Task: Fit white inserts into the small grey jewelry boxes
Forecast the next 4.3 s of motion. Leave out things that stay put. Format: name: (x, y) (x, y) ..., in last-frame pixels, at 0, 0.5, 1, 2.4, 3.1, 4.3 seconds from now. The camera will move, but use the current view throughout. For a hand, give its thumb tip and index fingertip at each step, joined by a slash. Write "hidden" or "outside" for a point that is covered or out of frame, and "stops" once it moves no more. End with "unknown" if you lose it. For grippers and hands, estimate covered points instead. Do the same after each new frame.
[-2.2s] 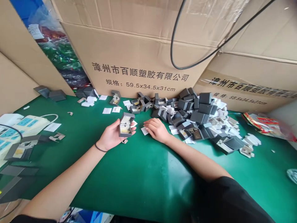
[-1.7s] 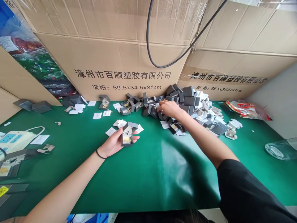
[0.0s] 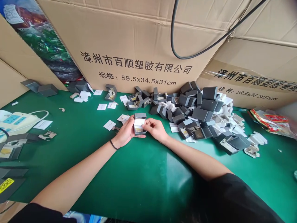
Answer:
small grey hinged jewelry box: (140, 125) (141, 124) (142, 124) (140, 123) (136, 123) (134, 126)
flat white liner card: (139, 124) (140, 125) (140, 123) (139, 125) (137, 123) (132, 126)
left hand: (135, 117)/(141, 115) (136, 118)/(140, 116) (142, 124)/(142, 116) (137, 121)/(139, 118) (136, 120)/(137, 117) (132, 122)/(135, 119)
right hand: (143, 125)/(145, 126) (143, 126)/(145, 127) (143, 126)/(146, 128) (139, 129)/(139, 122) (138, 132)/(136, 129) (144, 130)/(142, 128)

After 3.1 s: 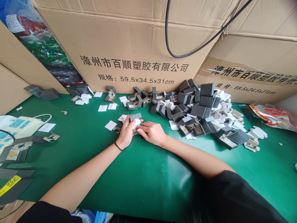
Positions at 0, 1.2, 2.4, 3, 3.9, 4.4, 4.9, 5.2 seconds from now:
small grey hinged jewelry box: (136, 123) (134, 126) (143, 116) (147, 116) (152, 120) (153, 120) (153, 128) (150, 129)
flat white liner card: (137, 123) (132, 125) (143, 117) (146, 117) (151, 121) (151, 121) (152, 128) (150, 129)
white square lid insert: hidden hidden (152, 115) (157, 117) (154, 115) (153, 116) (153, 123) (150, 123)
left hand: (135, 119)/(137, 117) (132, 121)/(135, 118) (142, 112)/(147, 111) (143, 113)/(149, 112) (147, 116)/(152, 114) (148, 117)/(153, 116) (148, 124)/(154, 121) (149, 120)/(155, 121)
right hand: (138, 131)/(136, 129) (144, 129)/(142, 127) (152, 121)/(152, 111) (159, 113)/(157, 113) (156, 116)/(154, 114) (156, 116)/(153, 115) (156, 120)/(155, 118) (153, 120)/(152, 118)

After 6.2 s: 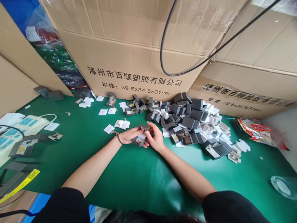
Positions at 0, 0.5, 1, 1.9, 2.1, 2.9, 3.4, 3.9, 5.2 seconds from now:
small grey hinged jewelry box: (140, 137) (140, 134) (135, 132) (130, 136) (134, 138) (134, 136) (140, 138) (136, 135) (143, 132)
flat white liner card: (142, 136) (141, 135) (135, 133) (131, 137) (134, 138) (135, 136) (140, 138) (136, 135) hidden
white square lid insert: (143, 130) (144, 130) hidden hidden hidden (134, 132) (140, 134) (136, 130) hidden
folded white base insert: hidden hidden hidden (146, 135) (146, 137) (147, 132) (150, 132) (152, 131) (147, 132)
left hand: (145, 130)/(149, 134) (143, 128)/(148, 134) (138, 127)/(143, 126) (134, 128)/(140, 131) (136, 130)/(142, 132) (137, 129)/(142, 128) (141, 131)/(145, 129) (138, 129)/(142, 126) (145, 140)/(143, 121)
right hand: (146, 132)/(146, 123) (150, 122)/(147, 123) (153, 126)/(148, 125) (152, 135)/(150, 132) (150, 136)/(148, 134) (152, 132)/(150, 136) (149, 139)/(151, 134) (153, 134)/(154, 131) (146, 138)/(148, 131)

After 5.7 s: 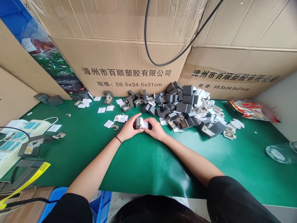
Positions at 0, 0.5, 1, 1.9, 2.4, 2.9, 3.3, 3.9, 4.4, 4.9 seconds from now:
right hand: (144, 129)/(144, 123) (143, 130)/(143, 125) (143, 129)/(142, 125) (142, 130)/(142, 127) (143, 132)/(143, 129) (142, 132)/(143, 130) (143, 130)/(142, 128) (143, 130)/(142, 129) (143, 129)/(143, 129) (141, 130)/(141, 123)

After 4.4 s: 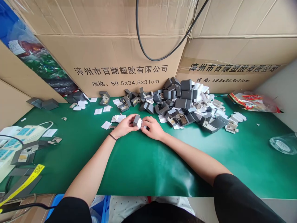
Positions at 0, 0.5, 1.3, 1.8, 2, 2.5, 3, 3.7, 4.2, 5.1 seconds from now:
right hand: (142, 128)/(141, 128) (140, 129)/(139, 122) (139, 131)/(139, 129) (138, 131)/(139, 130) (138, 130)/(138, 129) (140, 127)/(141, 122) (142, 128)/(140, 125) (140, 129)/(139, 126) (142, 129)/(139, 128) (141, 130)/(136, 127)

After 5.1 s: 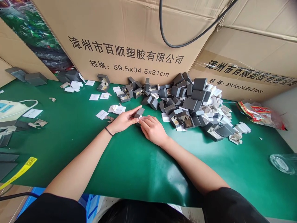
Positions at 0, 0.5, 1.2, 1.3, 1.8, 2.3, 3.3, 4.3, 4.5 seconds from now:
small grey hinged jewelry box: (140, 115) (142, 119) (141, 122) (141, 122) (140, 123) (140, 121) (141, 121) (140, 120) (143, 119)
left hand: (140, 120)/(141, 106) (140, 121)/(141, 106) (142, 123)/(144, 111) (141, 122)/(144, 111) (141, 122)/(143, 111) (140, 119)/(141, 109) (142, 123)/(143, 110) (132, 117)/(140, 108) (133, 117)/(141, 108)
right hand: (142, 127)/(136, 122) (147, 120)/(143, 119) (141, 127)/(144, 128) (141, 127)/(143, 128) (140, 127)/(141, 127) (140, 126)/(139, 125) (141, 125)/(141, 127) (143, 119)/(141, 126) (144, 119)/(145, 124)

